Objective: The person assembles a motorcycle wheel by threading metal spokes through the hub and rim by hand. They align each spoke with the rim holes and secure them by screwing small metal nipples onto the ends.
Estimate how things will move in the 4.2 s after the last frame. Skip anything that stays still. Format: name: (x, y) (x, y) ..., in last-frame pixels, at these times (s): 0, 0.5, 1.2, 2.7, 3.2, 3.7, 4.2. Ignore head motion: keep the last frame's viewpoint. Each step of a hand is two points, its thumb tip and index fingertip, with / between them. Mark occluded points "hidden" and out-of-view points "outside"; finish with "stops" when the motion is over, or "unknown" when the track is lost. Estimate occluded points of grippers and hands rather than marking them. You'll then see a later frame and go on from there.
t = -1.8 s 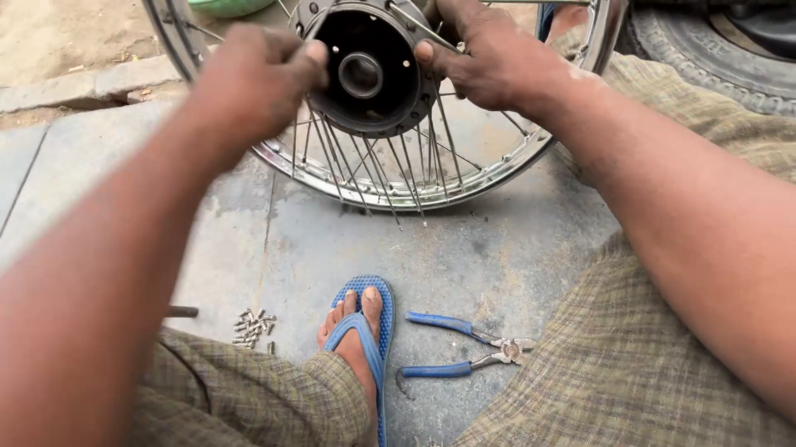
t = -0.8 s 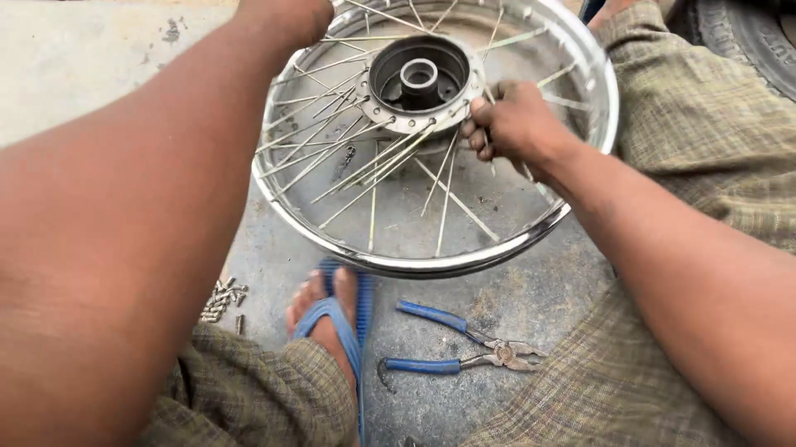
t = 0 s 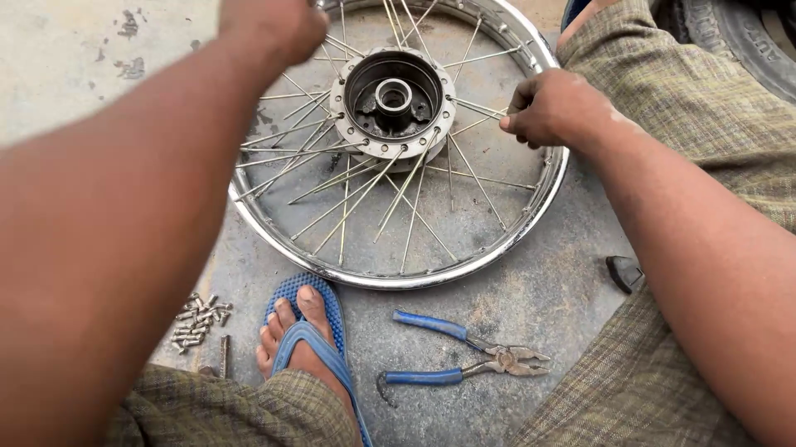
chrome spoked motorcycle wheel with hub: (393, 114) (414, 119) stops
left hand: (324, 18)/(305, 12) (431, 197)/(391, 171) (420, 199)/(407, 186) (426, 226)/(380, 209) (365, 204)/(326, 167) (329, 162)/(330, 160) (331, 155)/(330, 150)
right hand: (502, 116)/(521, 119) (449, 154)/(454, 123) (431, 150)/(436, 157) (433, 168)/(432, 180) (437, 153)/(434, 165) stops

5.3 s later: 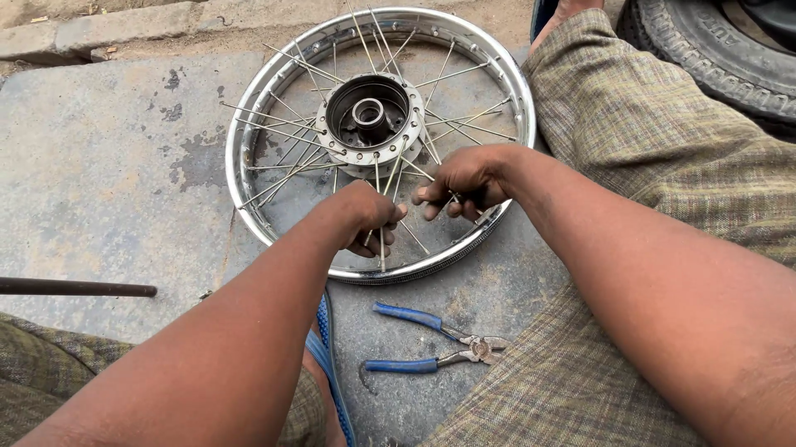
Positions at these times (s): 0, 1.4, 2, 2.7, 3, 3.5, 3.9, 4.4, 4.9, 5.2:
left hand: (403, 210)/(395, 228) (344, 212)/(308, 197) (345, 186)/(329, 172) (411, 179)/(425, 209) (415, 199)/(423, 212) (399, 196)/(400, 213) (424, 217)/(400, 223) (426, 226)/(408, 235) (429, 215)/(409, 227) (428, 217)/(408, 222)
right hand: (416, 192)/(418, 203) (428, 166)/(432, 181) (421, 165)/(426, 187) (416, 213)/(434, 228) (435, 228)/(448, 222) (431, 218)/(443, 228) (439, 224)/(450, 222) (440, 225)/(449, 216) (436, 230)/(453, 237) (439, 229)/(454, 237)

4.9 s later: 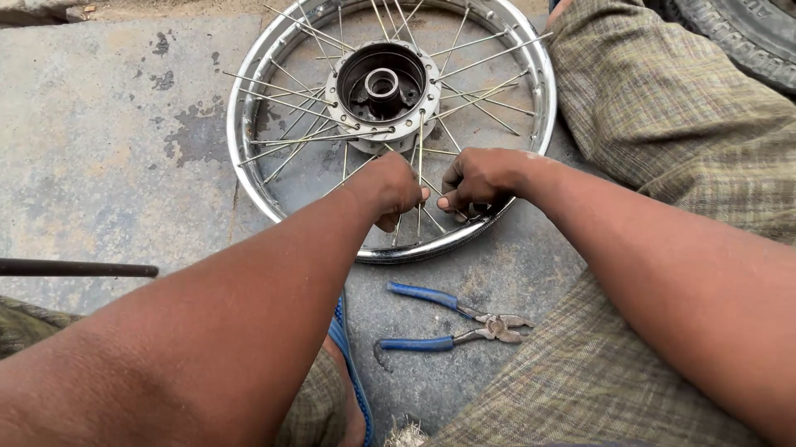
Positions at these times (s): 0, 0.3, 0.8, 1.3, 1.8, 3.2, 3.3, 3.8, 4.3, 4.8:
left hand: (431, 195)/(410, 208) (430, 197)/(408, 202) (241, 222)/(225, 246) (227, 258)/(202, 262) (473, 108)/(465, 130) (466, 188)/(460, 193) (467, 189)/(460, 193) (484, 202)/(451, 184) (487, 201)/(450, 180) (489, 172)/(438, 186)
right hand: (439, 211)/(457, 218) (443, 210)/(458, 218) (447, 214)/(452, 213) (441, 205)/(449, 201) (487, 130)/(488, 121) (491, 221)/(483, 215) (493, 220)/(485, 215) (486, 211)/(476, 211) (486, 215)/(473, 214) (488, 225)/(472, 219)

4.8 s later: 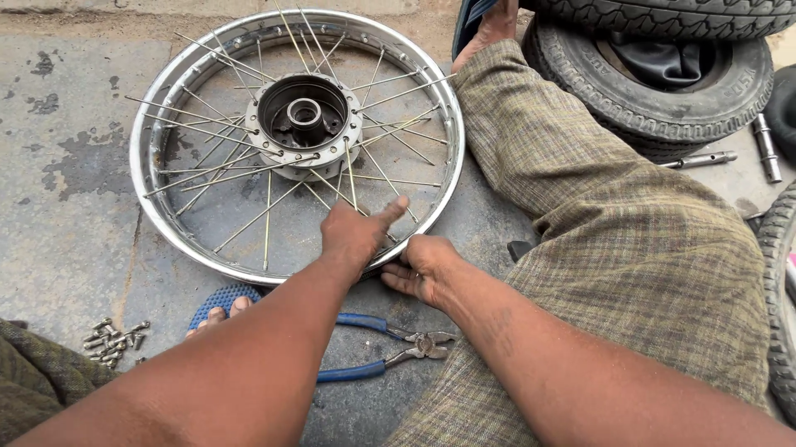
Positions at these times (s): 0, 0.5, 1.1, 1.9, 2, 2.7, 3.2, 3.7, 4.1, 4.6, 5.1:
left hand: (403, 205)/(358, 219) (275, 201)/(271, 218) (164, 260)/(142, 258) (354, 218)/(341, 225) (361, 223)/(348, 232) (363, 234)/(343, 247) (365, 233)/(348, 243) (350, 258)/(342, 244) (366, 266)/(365, 263) (378, 260)/(381, 248) (382, 261)/(382, 253)
right hand: (405, 254)/(390, 249) (403, 223)/(428, 225) (374, 208)/(382, 212) (371, 282)/(368, 287) (367, 290)/(362, 293) (362, 281)/(354, 279) (365, 284)/(361, 274) (374, 194)/(396, 187) (357, 209)/(384, 212) (359, 198)/(378, 215) (357, 201)/(373, 214)

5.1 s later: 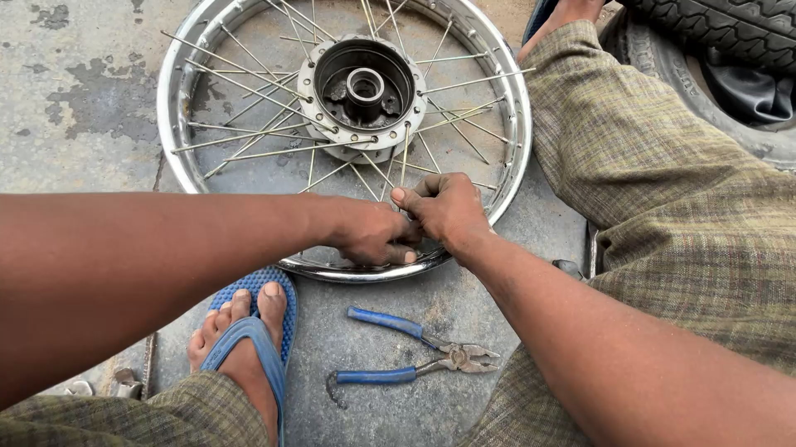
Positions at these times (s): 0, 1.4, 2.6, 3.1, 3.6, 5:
chrome spoked motorcycle wheel with hub: (358, 103) (370, 107) (355, 121) stops
left hand: (411, 262)/(408, 252) (394, 127)/(373, 123) (262, 159)/(253, 136) (284, 174)/(280, 144) (273, 182)/(260, 166) (289, 149)/(269, 162)
right hand: (394, 194)/(408, 210) (449, 161)/(462, 181) (386, 175)/(386, 188) (397, 181)/(391, 198) (383, 194)/(374, 206) (365, 190)/(358, 214)

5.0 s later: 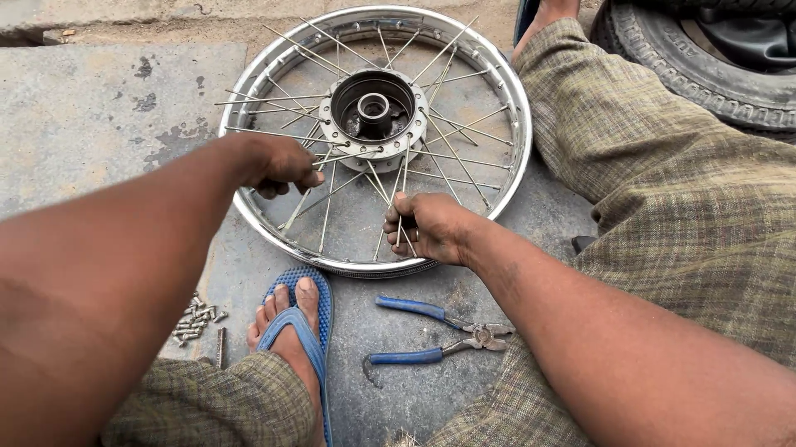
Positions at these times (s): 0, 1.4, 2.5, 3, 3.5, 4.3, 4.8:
small metal spoke nipple: hidden hidden (482, 204) (479, 278) hidden hidden hidden
left hand: (326, 170)/(310, 184) (208, 280)/(195, 278) (439, 168)/(405, 166) (384, 183)/(354, 183) (434, 220)/(434, 235) stops
right hand: (395, 196)/(391, 217) (391, 200)/(393, 225) (481, 168)/(463, 185) (470, 242)/(461, 236) (458, 251)/(454, 251) (448, 253)/(445, 254) (452, 254)/(448, 255)

